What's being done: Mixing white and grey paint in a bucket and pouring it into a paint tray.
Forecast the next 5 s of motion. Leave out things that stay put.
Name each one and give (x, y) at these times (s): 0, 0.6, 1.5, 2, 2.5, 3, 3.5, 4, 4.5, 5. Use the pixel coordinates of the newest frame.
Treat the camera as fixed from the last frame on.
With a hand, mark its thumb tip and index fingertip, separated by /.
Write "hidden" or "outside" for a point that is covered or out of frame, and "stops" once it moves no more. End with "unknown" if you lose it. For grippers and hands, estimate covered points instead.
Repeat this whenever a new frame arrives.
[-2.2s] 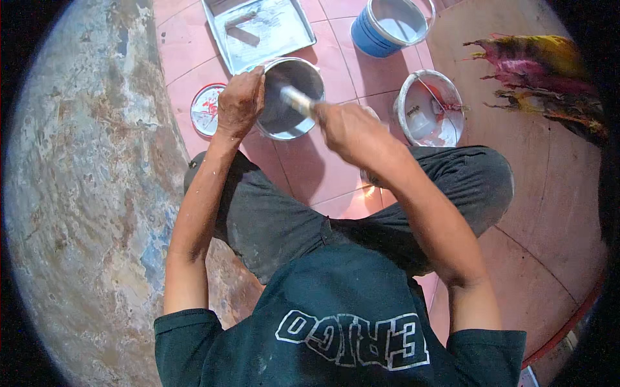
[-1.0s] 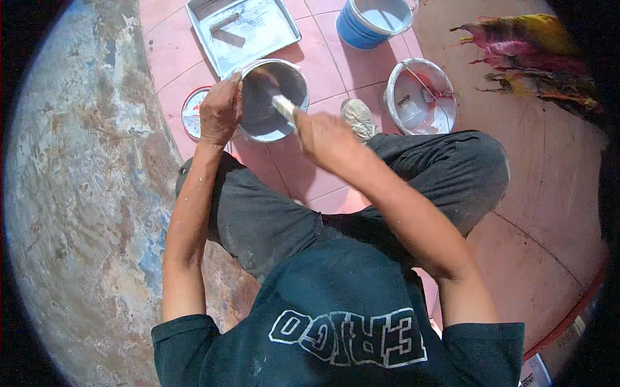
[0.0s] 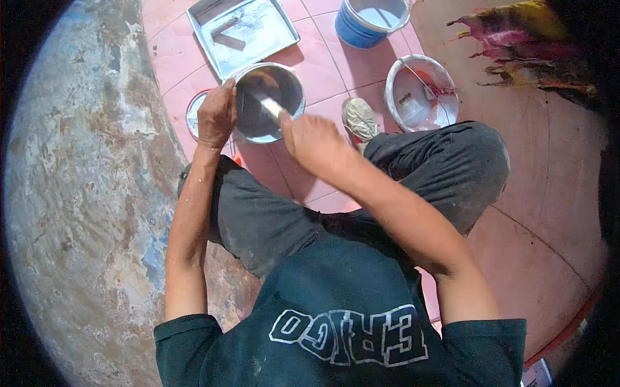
blue and red Nippon paint bucket: (266, 103) (262, 99) (258, 95) (258, 97) (256, 95) (262, 99) (268, 105) (258, 101) (258, 103) (250, 104)
wooden stirring stick: (276, 110) (272, 104) (283, 120) (281, 134) (278, 113) (289, 97) (297, 107) (288, 95) (259, 125) (272, 130)
left hand: (229, 90)/(230, 79) (224, 88)/(226, 76) (222, 83)/(223, 70) (224, 84)/(224, 72) (222, 83)/(222, 70) (234, 87)/(233, 75) (245, 93)/(243, 81) (238, 88)/(233, 79) (238, 94)/(234, 84) (228, 93)/(224, 82)
right hand: (285, 134)/(290, 132) (284, 132)/(283, 124) (280, 109)/(280, 129) (278, 120)/(278, 141) (276, 114)/(283, 132) (303, 113)/(301, 101) (309, 121)/(305, 110) (301, 106)/(299, 100) (278, 129)/(271, 124) (290, 140)/(291, 134)

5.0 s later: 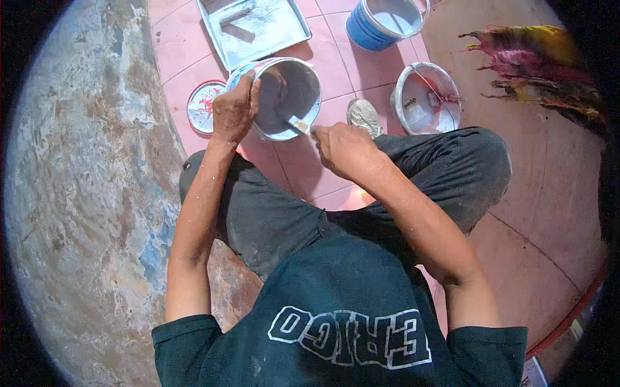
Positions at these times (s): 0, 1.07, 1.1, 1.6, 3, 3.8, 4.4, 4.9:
blue and red Nippon paint bucket: (281, 98) (275, 99) (275, 97) (270, 92) outside outside outside outside
wooden stirring stick: (302, 127) (322, 115) (321, 112) (318, 88) outside outside outside outside
left hand: (259, 83)/(255, 72) (252, 81)/(245, 73) (251, 81)/(244, 73) (240, 70)/(234, 72) outside outside (153, 26)/(156, 38) (154, 20)/(155, 27)
right hand: (321, 140)/(320, 133) (343, 123)/(342, 123) (344, 123)/(344, 123) (356, 91)/(349, 89) outside outside outside outside

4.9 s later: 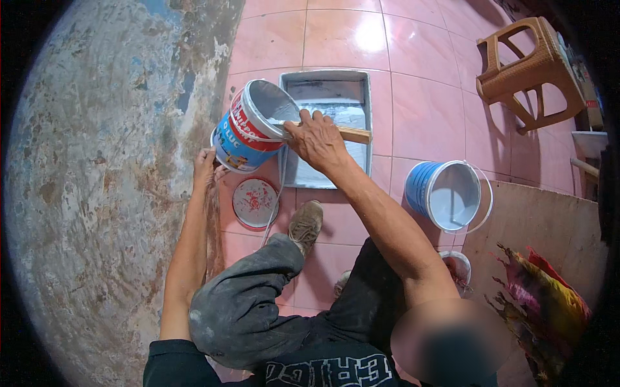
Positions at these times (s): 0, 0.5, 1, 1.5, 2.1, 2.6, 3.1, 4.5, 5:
blue and red Nippon paint bucket: (255, 125) (258, 121) (264, 117) (275, 114) (284, 107) (299, 96) (324, 93) (353, 101) (353, 103)
wooden stirring stick: (320, 131) (327, 123) (334, 111) (350, 107) (362, 108) (371, 105) (391, 114) hidden hidden
left hand: (211, 147)/(212, 153) (214, 136)/(215, 142) (218, 128)/(221, 134) (224, 112)/(225, 113) (235, 86)/(236, 90) (253, 56)/(254, 61) (284, 27)/(280, 32) (399, 16)/(369, 11) (411, 25)/(378, 14)
right hand: (289, 139)/(291, 128) (307, 132)/(323, 111) (331, 112)/(322, 108) (341, 104)/(329, 101) (353, 108)/(351, 105) (371, 109)/(370, 99) (392, 122)/(392, 102) (403, 123)/(407, 99) (402, 124)/(407, 100)

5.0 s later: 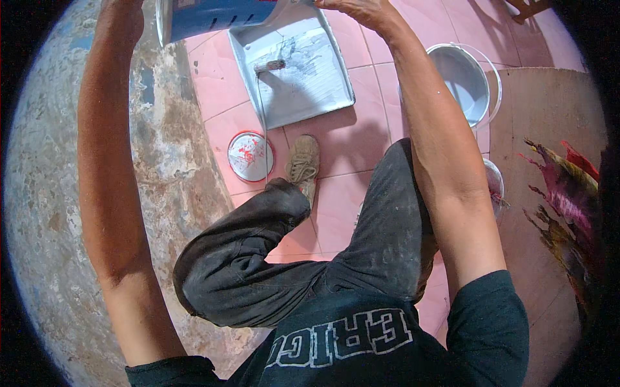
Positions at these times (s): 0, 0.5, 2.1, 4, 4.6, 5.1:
blue and red Nippon paint bucket: (219, 11) (223, 10) (202, 16) (237, 14) (229, 19) (235, 23)
right hand: (318, 6)/outside (319, 8)/outside (299, 6)/outside (334, 11)/outside (324, 14)/outside (306, 13)/outside

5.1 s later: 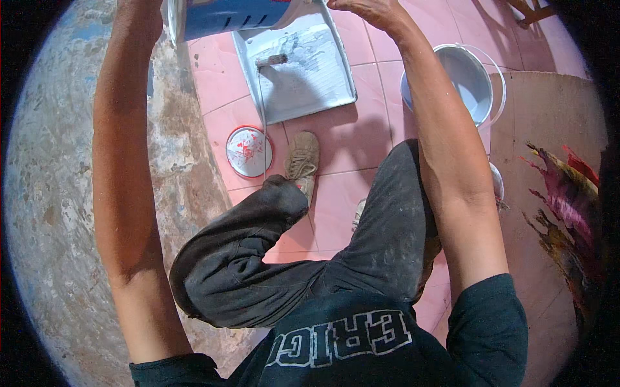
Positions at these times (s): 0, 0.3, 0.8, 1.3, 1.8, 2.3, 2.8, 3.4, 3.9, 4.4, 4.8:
blue and red Nippon paint bucket: (233, 12) (225, 13) (231, 16) (232, 22) (216, 59) (197, 92) (203, 99) (196, 92) stops
wooden stirring stick: hidden hidden hidden (320, 3) (294, 19) (220, 67) (233, 111) (204, 98) stops
right hand: (310, 2)/outside (322, 5)/outside (323, 8)/outside (323, 9)/outside (257, 23)/(257, 21) (151, 117)/(152, 104) (160, 145)/(163, 134) (166, 133)/(145, 125) (519, 183)/(513, 167) (514, 277)/(509, 265) (506, 280)/(501, 270)

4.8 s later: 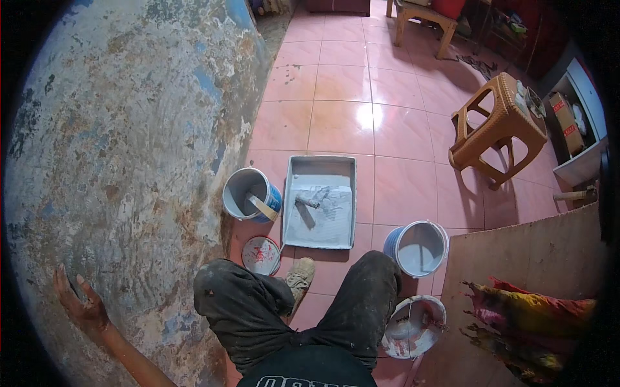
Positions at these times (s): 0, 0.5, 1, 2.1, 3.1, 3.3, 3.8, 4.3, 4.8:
right hand: (437, 357)/(434, 353) (433, 365)/(429, 362) (428, 368)/(424, 365) (424, 369)/(419, 368) (421, 373)/(414, 374) (419, 374)/(412, 375) (417, 375)/(409, 377) (415, 376)/(406, 379) (412, 377)/(403, 381)

